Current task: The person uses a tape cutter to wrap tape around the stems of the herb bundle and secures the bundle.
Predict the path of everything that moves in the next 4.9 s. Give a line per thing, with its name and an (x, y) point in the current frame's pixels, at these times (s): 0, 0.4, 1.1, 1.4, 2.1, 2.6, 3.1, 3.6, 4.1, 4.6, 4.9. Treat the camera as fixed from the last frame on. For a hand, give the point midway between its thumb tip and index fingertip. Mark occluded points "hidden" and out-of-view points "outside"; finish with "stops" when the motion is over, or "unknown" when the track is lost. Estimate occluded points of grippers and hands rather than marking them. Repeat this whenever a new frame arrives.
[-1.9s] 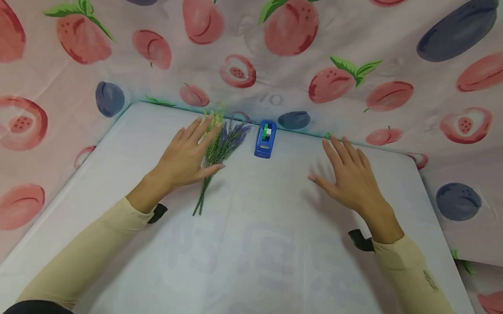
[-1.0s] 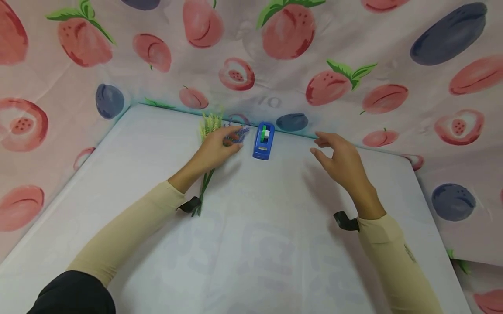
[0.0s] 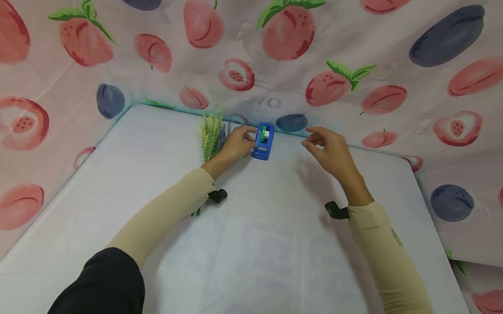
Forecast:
right hand: (305, 136) (302, 135) (292, 133) (285, 132) (277, 131) (274, 129) (271, 128) (266, 129) (261, 130) (264, 131) (267, 134)

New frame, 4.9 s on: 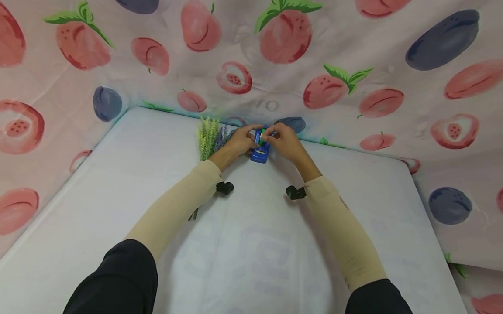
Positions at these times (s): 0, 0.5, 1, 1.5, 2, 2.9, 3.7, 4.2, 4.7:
strip of clear tape: hidden (264, 141) (263, 145) (264, 145) (263, 145) (263, 146) (262, 149) (263, 152) (262, 154)
right hand: (265, 137) (267, 142) (265, 148) (267, 146) (267, 145) (269, 144) (268, 148) (268, 153) (267, 156)

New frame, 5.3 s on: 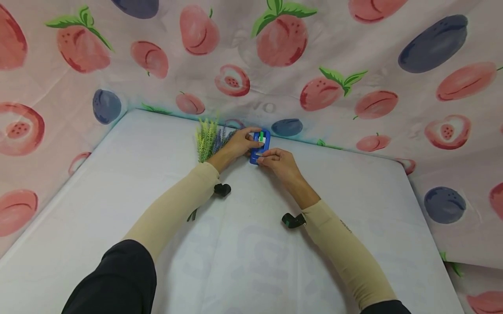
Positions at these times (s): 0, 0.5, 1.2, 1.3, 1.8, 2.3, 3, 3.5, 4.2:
strip of clear tape: (259, 155) (260, 156) (260, 159) (259, 160) (259, 163) (259, 166) stops
right hand: (262, 157) (265, 158) (261, 164) (260, 166) (259, 171) (260, 174) (260, 176) stops

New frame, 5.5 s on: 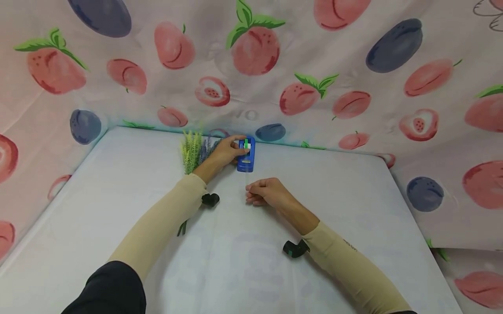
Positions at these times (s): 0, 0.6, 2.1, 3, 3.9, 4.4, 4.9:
left hand: (250, 144) (249, 144) (250, 143) (249, 144) (249, 143) (236, 143) (208, 151)
right hand: (248, 189) (248, 191) (248, 198) (247, 203) (246, 208) stops

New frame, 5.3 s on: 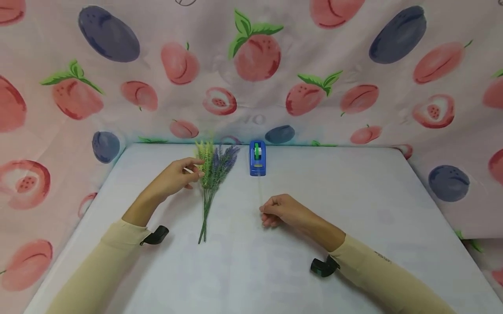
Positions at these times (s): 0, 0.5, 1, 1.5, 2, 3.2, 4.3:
yellow and purple herb bundle: (211, 181) (211, 181) (211, 181) (211, 181) (213, 181) (239, 170) (292, 182)
left hand: (206, 168) (208, 181) (215, 196) (217, 201) (211, 191) (227, 208) (254, 199)

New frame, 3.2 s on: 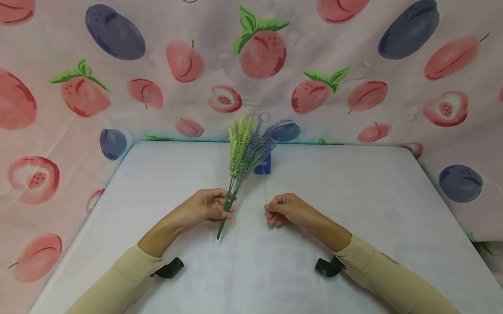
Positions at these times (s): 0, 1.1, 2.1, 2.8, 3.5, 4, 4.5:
yellow and purple herb bundle: (241, 167) (296, 180) (302, 181) (305, 185) (310, 190) (308, 187) (307, 188)
left hand: (232, 205) (258, 197) (258, 201) (259, 202) (258, 195) stops
right hand: (267, 211) (266, 212) (269, 200) (268, 190) (271, 197) stops

